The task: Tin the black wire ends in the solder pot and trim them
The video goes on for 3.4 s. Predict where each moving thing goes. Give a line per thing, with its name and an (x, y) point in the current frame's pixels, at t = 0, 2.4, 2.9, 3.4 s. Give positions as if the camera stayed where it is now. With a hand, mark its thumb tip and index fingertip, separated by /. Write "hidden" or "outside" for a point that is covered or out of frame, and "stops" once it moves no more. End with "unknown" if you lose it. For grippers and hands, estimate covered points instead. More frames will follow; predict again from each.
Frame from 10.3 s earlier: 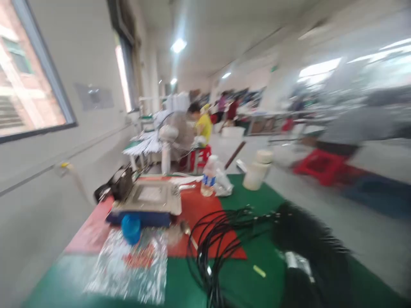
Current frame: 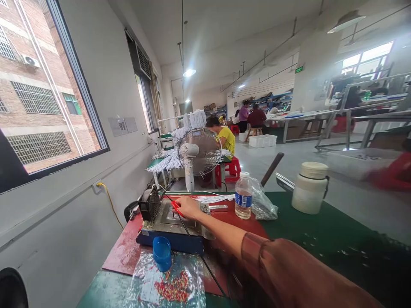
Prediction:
red-handled scissors: (175, 204) outside outside outside
right hand: (173, 210)/(177, 211) outside outside outside

